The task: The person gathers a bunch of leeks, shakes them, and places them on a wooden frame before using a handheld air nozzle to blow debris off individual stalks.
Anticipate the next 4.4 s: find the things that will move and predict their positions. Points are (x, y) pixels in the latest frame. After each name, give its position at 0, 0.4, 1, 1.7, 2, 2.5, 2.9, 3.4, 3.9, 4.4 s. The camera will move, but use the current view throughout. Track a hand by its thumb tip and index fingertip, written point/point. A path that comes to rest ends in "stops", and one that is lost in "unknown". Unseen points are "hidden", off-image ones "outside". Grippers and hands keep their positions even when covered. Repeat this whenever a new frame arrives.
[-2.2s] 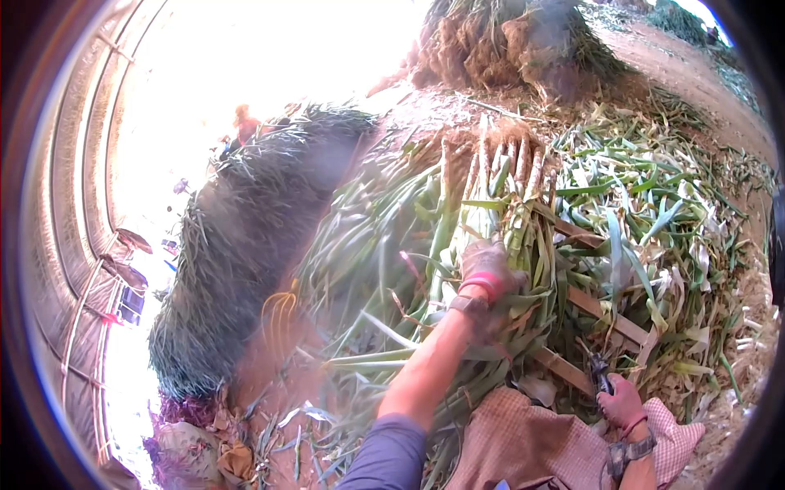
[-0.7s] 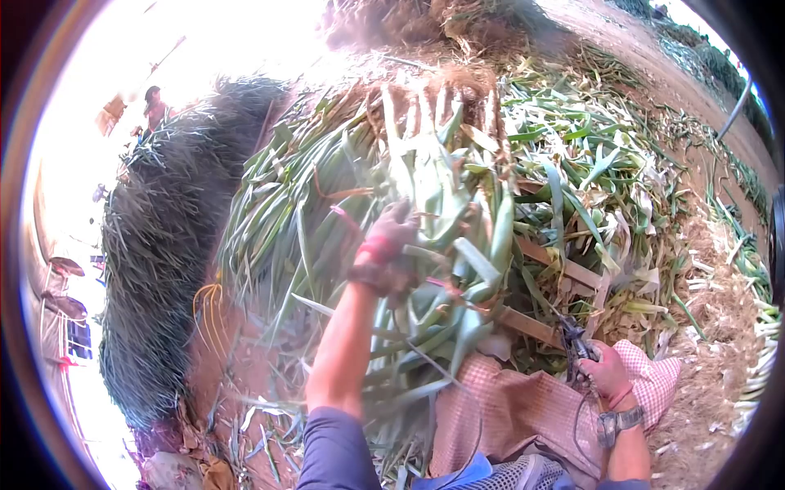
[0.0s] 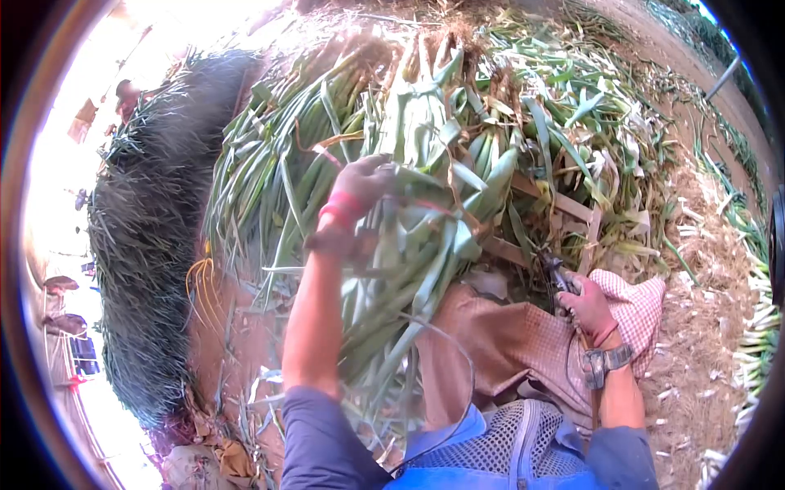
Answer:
handheld air nozzle: (558, 279) (584, 270) (634, 310) (664, 320) (598, 370) (563, 381) (564, 380) (567, 386) (567, 386) hidden
bunch of leeks: (417, 190) (417, 186) (410, 179) (366, 208) (378, 207) stops
left hand: (389, 165)/(388, 155) (448, 301)/(390, 238) (393, 296)/(386, 286) (324, 352)/(309, 326) (299, 337)/(288, 295) (420, 280)/(396, 252) (399, 274)/(373, 244) unknown
right hand: (561, 293)/(560, 280) (601, 309)/(599, 284) (640, 351)/(646, 317) (657, 336)/(657, 330) (598, 376)/(602, 374) (570, 390)/(567, 392) (571, 388)/(563, 395) (609, 353)/(603, 356) (634, 302)/(638, 304) (687, 253)/(680, 261)

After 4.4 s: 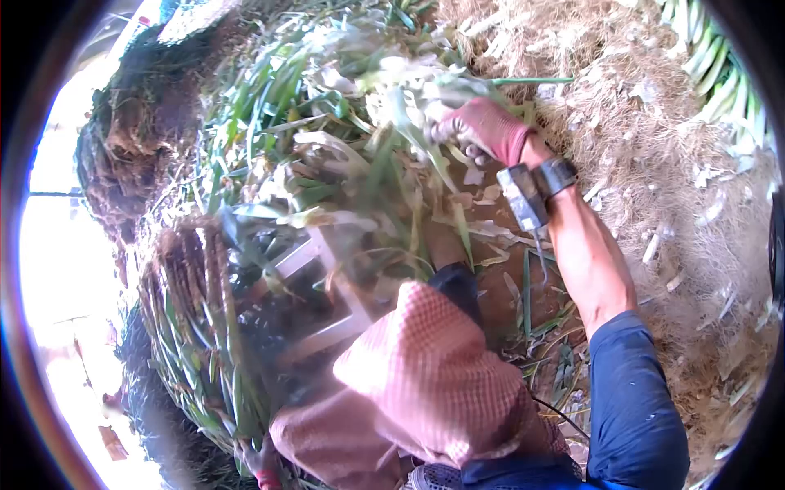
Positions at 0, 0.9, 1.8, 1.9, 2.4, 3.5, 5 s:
long knife with wooden handle: hidden (311, 400) (325, 469) (320, 473) (316, 459) (565, 238) (565, 238)
left hand: (269, 432)/(241, 429) outside/(255, 465) (279, 483)/(285, 479) (273, 482)/(279, 478) (262, 467)/(266, 462) (312, 412)/(308, 399) (312, 430)/(308, 429)
right hand: (444, 123)/(451, 142) outside outside outside outside (617, 240)/(619, 246) (479, 331)/(484, 322)

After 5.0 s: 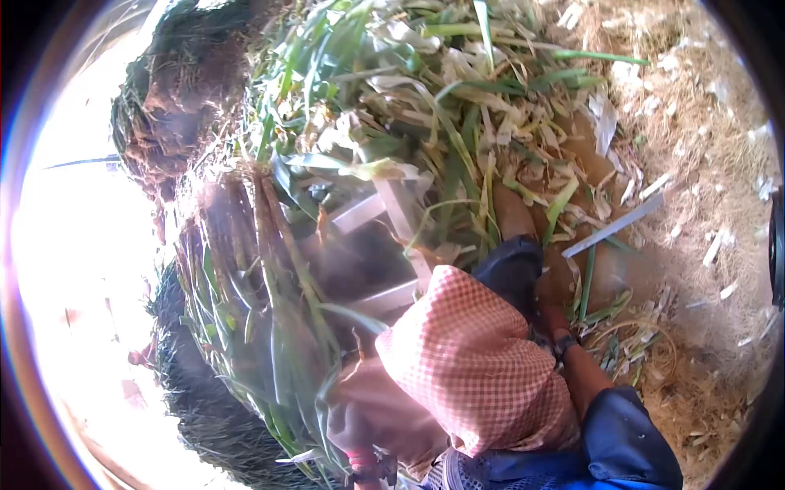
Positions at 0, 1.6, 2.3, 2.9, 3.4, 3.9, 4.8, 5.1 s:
handheld air nozzle: hidden (348, 373) (375, 379) (396, 419) (382, 421) (340, 337) (388, 393) (368, 400)
single leek: hidden hidden (270, 374) (351, 353) (359, 351) (363, 343) (372, 362) (438, 373)
left hand: (350, 401)/(346, 400) (305, 386)/(310, 367) (274, 411)/(265, 381) (370, 396)/(337, 372) (358, 389)/(342, 375) (369, 388)/(344, 369) (372, 409)/(355, 384) (441, 456)/(428, 431)
right hand: (531, 311)/(536, 302) (383, 410)/(370, 361) (413, 414)/(393, 365) (433, 446)/(408, 403) (414, 449)/(392, 404) (370, 366)/(347, 316) (431, 427)/(402, 375) (414, 434)/(384, 382)

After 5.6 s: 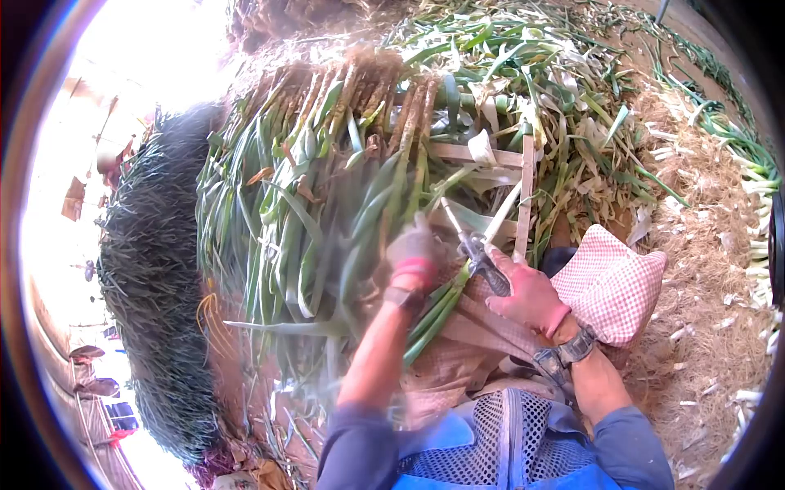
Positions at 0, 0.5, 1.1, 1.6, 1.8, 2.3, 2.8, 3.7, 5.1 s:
handheld air nozzle: (476, 254) (446, 230) (442, 149) (456, 151) (460, 196) (484, 213) (468, 212) (428, 202) (485, 240)
single leek: (413, 208) (410, 208) (419, 180) (432, 188) (430, 207) (439, 267) (447, 270) (468, 275) (468, 275)
single leek: hidden hidden (396, 189) (396, 189) (396, 189) (396, 189) (396, 189) (391, 191) (417, 247)
left hand: (442, 240)/(428, 232) (428, 237)/(424, 229) (424, 200)/(413, 192) (442, 203)/(432, 204) (439, 223)/(427, 222) (447, 283)/(436, 279) (459, 290)/(440, 287) (406, 208)/(399, 194) (419, 271)/(410, 271)
right hand: (495, 295)/(494, 243) (475, 263)/(465, 219) (457, 174)/(454, 142) (468, 174)/(466, 140) (478, 231)/(474, 188) (499, 256)/(498, 208) (479, 247)/(480, 202) (449, 237)/(443, 195) (496, 288)/(501, 232)

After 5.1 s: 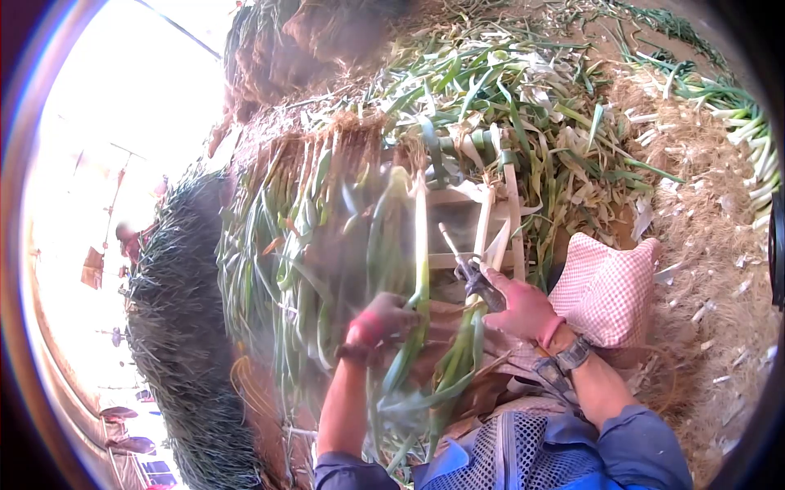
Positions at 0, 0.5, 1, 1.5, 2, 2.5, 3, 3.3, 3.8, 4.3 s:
handheld air nozzle: (472, 277) (489, 271) (477, 275) (423, 268) (406, 221) (421, 237) (436, 227) (441, 230) (458, 282) (448, 292)
single leek: (421, 292) (485, 311) (467, 310) (467, 310) (467, 310) (467, 310) (467, 310) (467, 310) hidden hidden
single leek: hidden hidden (390, 247) (389, 242) (389, 242) (399, 245) (408, 273) (413, 280) (464, 306) (445, 300)
thin leek: hidden hidden hidden hidden hidden hidden hidden hidden (420, 269) (402, 281)
left hand: (421, 315)/(414, 315) (473, 349)/(465, 343) (432, 273)/(423, 274) (394, 251)/(381, 253) (393, 250)/(380, 256) (396, 258)/(390, 267) (403, 291)/(400, 300) (414, 296)/(405, 300) (459, 326)/(443, 328) (403, 299)/(393, 291)
right hand: (489, 318)/(487, 266) (502, 311)/(503, 260) (495, 312)/(492, 262) (445, 299)/(439, 254) (419, 241)/(417, 206) (433, 265)/(434, 228) (443, 258)/(449, 216) (447, 261)/(453, 222) (479, 317)/(468, 267) (471, 328)/(456, 281)

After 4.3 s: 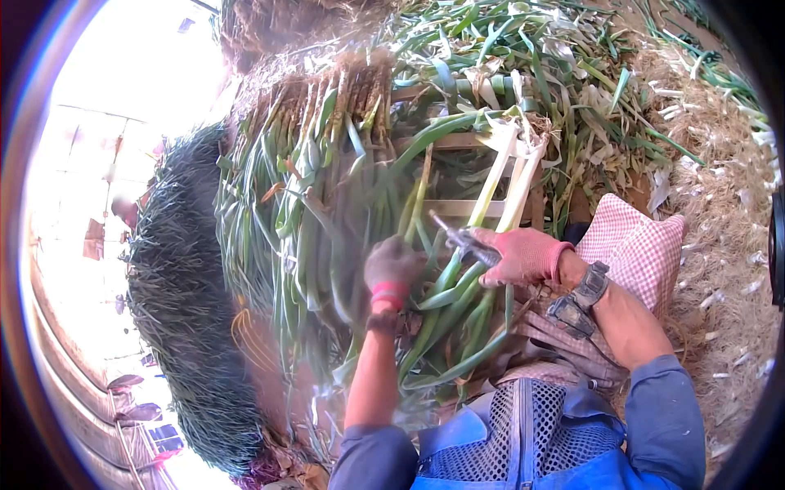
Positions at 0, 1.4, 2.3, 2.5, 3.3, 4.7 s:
handheld air nozzle: (466, 241) (432, 166) (488, 216) (503, 207) (462, 238) (457, 242)
bunch of leeks: (325, 214) (325, 214) (325, 214) (325, 214) (327, 207) (323, 231)
thin leek: (413, 227) (399, 231) (463, 261) (444, 251) hidden hidden
left hand: (413, 247)/(403, 238) (408, 246)/(394, 238) (453, 291)/(444, 290) (431, 279)/(427, 263) (352, 262)/(351, 262) (372, 261)/(355, 241)
right hand: (491, 283)/(475, 230) (436, 192)/(447, 158) (501, 261)/(500, 205) (512, 248)/(513, 192) (477, 278)/(473, 222) (467, 290)/(468, 230)

